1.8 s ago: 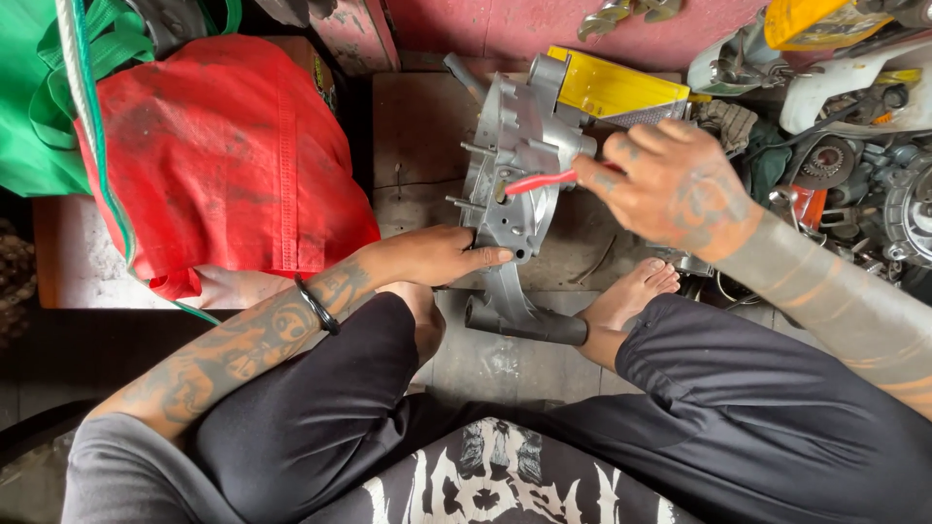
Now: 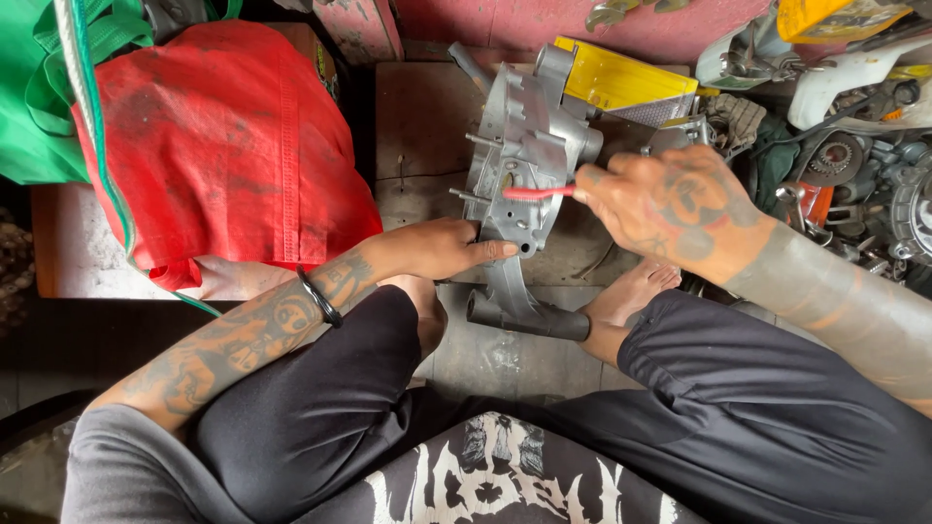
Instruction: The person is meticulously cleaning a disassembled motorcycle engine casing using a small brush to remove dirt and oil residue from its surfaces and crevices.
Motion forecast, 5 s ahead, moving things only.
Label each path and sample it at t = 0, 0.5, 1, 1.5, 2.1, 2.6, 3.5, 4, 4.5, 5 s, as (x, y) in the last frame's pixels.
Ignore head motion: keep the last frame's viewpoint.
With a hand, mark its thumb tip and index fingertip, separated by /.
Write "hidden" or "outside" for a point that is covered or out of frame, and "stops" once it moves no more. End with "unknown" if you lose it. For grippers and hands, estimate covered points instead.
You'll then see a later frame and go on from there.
red toothbrush: (550, 192) (563, 182) (562, 186) (611, 161) (612, 164) (613, 170) (613, 170) (610, 143) (557, 203) (575, 160)
left hand: (508, 251)/(460, 267) (509, 253)/(460, 269) (508, 252)/(456, 270) (496, 256)/(442, 252) (495, 271)/(501, 186) (518, 271)/(510, 183) (518, 258)/(514, 186) (494, 263)/(462, 244) (501, 257)/(458, 277) (504, 255)/(477, 285)
right hand: (633, 176)/(623, 175) (612, 181)/(631, 187) (610, 188)/(620, 185) (657, 158)/(662, 152) (660, 162)/(667, 150) (662, 169)/(666, 154) (664, 167)/(666, 152) (642, 150)/(644, 146) (605, 182)/(604, 173) (610, 158)/(599, 146)

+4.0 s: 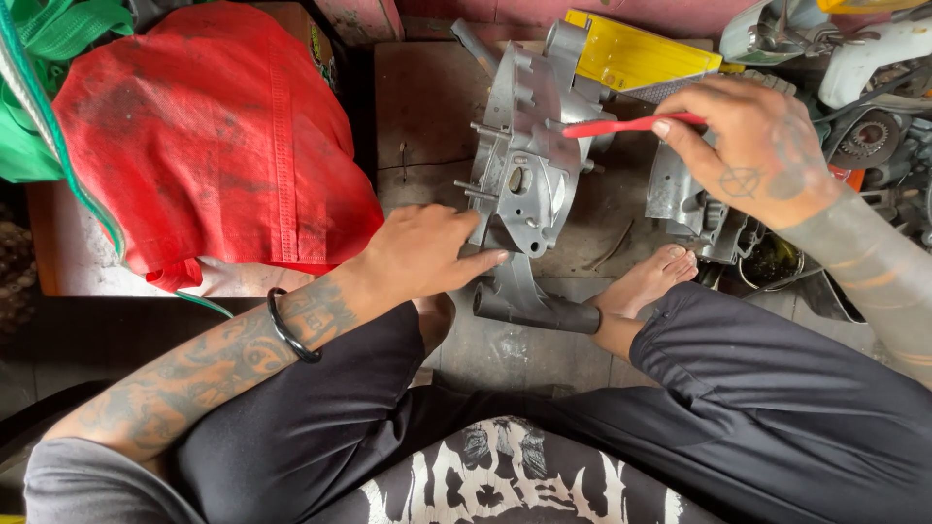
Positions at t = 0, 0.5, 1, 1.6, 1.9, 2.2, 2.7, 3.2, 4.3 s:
red toothbrush: (620, 127) (563, 192) (583, 146) (573, 154) (570, 160) (579, 155) (573, 195) (582, 209) (577, 211)
left hand: (497, 256)/(464, 236) (505, 249)/(460, 269) (508, 247)/(481, 277) (505, 252)/(474, 279) (504, 254)/(473, 279) (504, 253)/(473, 275) (501, 254)/(458, 273) (501, 259)/(451, 267) (500, 269)/(450, 269)
right hand: (656, 134)/(657, 129) (614, 169)/(614, 160) (620, 143)/(608, 130) (606, 159)/(595, 142) (603, 160)/(593, 145) (610, 158)/(607, 138) (624, 184)/(604, 175) (624, 205)/(623, 197) (609, 205)/(612, 191)

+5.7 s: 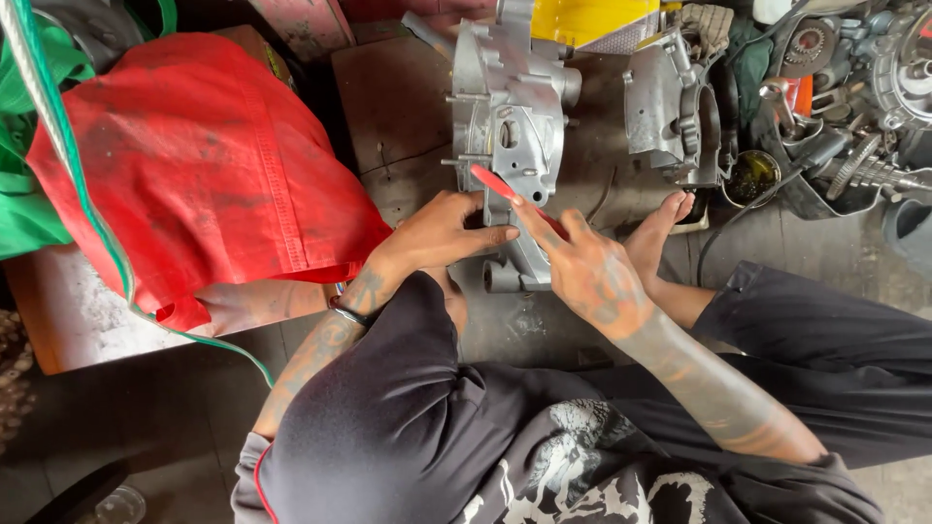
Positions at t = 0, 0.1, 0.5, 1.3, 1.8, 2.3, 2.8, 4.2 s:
red toothbrush: (507, 194) (521, 200) (524, 213) (527, 219) (500, 194) (507, 197) (506, 213) (512, 232)
left hand: (502, 237)/(496, 227) (502, 235)/(496, 227) (504, 237)/(495, 228) (509, 241)/(485, 236) (501, 235)/(488, 226) (501, 240)/(490, 231) (502, 239)/(481, 237) (487, 225)/(491, 228)
right hand: (567, 244)/(519, 202) (577, 249)/(529, 208) (582, 249)/(533, 215) (579, 256)/(536, 224) (557, 238)/(512, 205) (559, 240)/(516, 206) (556, 244)/(524, 220) (535, 281)/(525, 246)

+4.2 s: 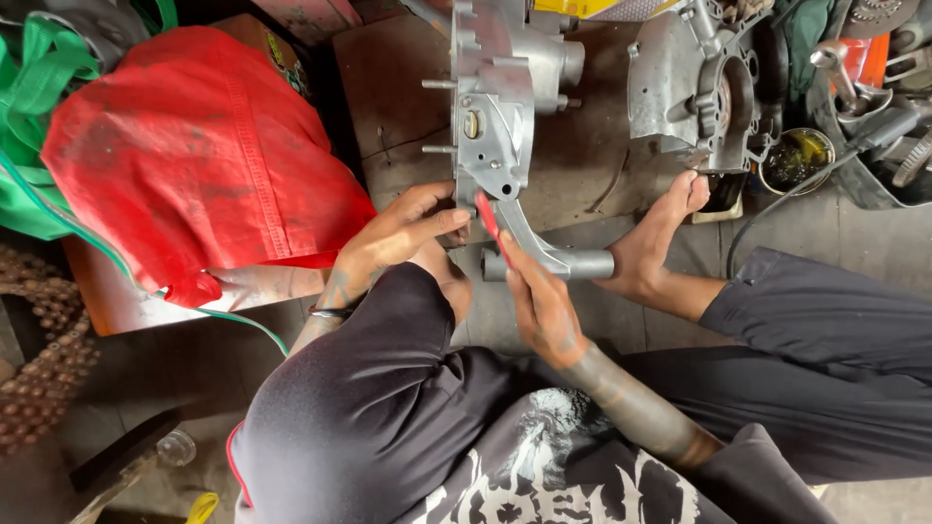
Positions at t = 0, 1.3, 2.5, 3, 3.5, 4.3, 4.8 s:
red toothbrush: (491, 223) (534, 211) (526, 267) (500, 251) (509, 236) (482, 216) (485, 176)
left hand: (463, 216)/(472, 218) (458, 214)/(465, 217) (439, 193)/(439, 194) (305, 287)/(313, 277) outside/(63, 497) (367, 310)/(322, 286) (434, 366)/(426, 313)
right hand: (513, 274)/(503, 237) (553, 251)/(539, 222) (569, 292)/(540, 266) (505, 288)/(488, 268) (517, 270)/(500, 261) (505, 235)/(487, 231) (494, 206)/(477, 206)

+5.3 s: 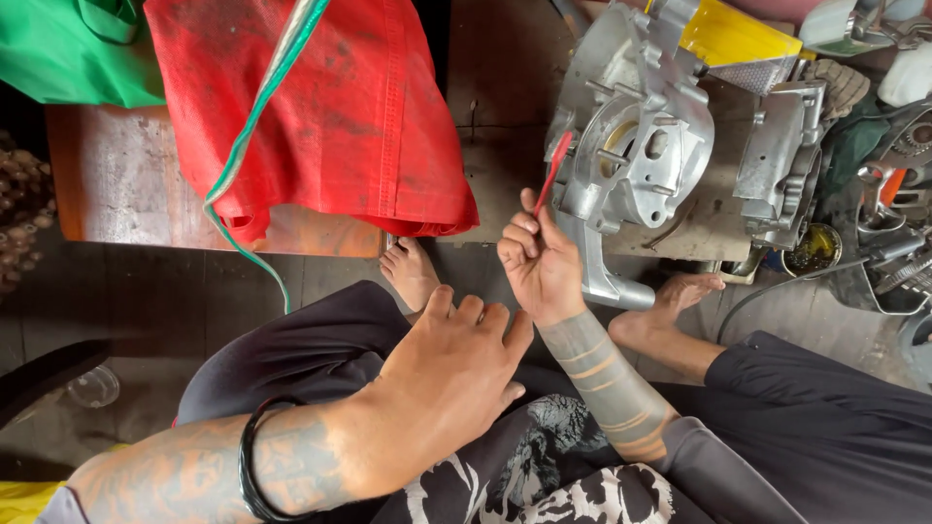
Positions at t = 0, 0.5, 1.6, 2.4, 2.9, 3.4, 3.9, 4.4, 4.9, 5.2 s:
red toothbrush: (550, 176) (553, 180) (551, 165) (577, 224) (575, 212) (572, 208) (581, 206) (582, 173) (584, 163) (579, 127)
left hand: (511, 381)/(505, 316) (508, 394)/(503, 321) (510, 398)/(501, 327) (513, 384)/(504, 315) (549, 268)/(529, 251) (560, 263)/(550, 241) (577, 241)/(584, 262) (572, 212)/(577, 237) (564, 205)/(563, 222) (522, 144)/(521, 144)
right hand: (547, 210)/(534, 196) (548, 210)/(538, 203) (536, 190)/(525, 190) (567, 278)/(564, 252) (561, 259)/(555, 240) (571, 265)/(569, 245) (585, 307)/(571, 293) (597, 308)/(585, 299) stops

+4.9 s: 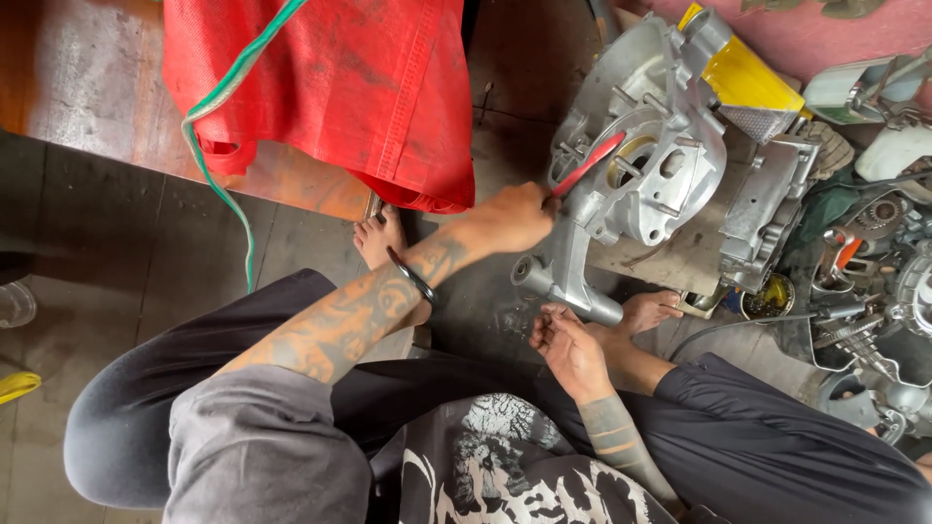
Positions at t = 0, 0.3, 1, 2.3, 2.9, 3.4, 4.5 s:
red toothbrush: (581, 170) (584, 134) (597, 107) (581, 193) (550, 212) (561, 183) (570, 188)
left hand: (553, 206)/(547, 224) (525, 136)/(524, 137) (557, 110)/(552, 104) (534, 208)/(568, 197) (505, 192)/(514, 190) (530, 163)/(519, 161) (552, 204)/(541, 221)
right hand: (556, 313)/(544, 306) (562, 312)/(549, 305) (566, 314)/(557, 304) (550, 311)/(539, 304) (535, 315)/(527, 307) (520, 322)/(516, 310) (520, 330)/(511, 318)

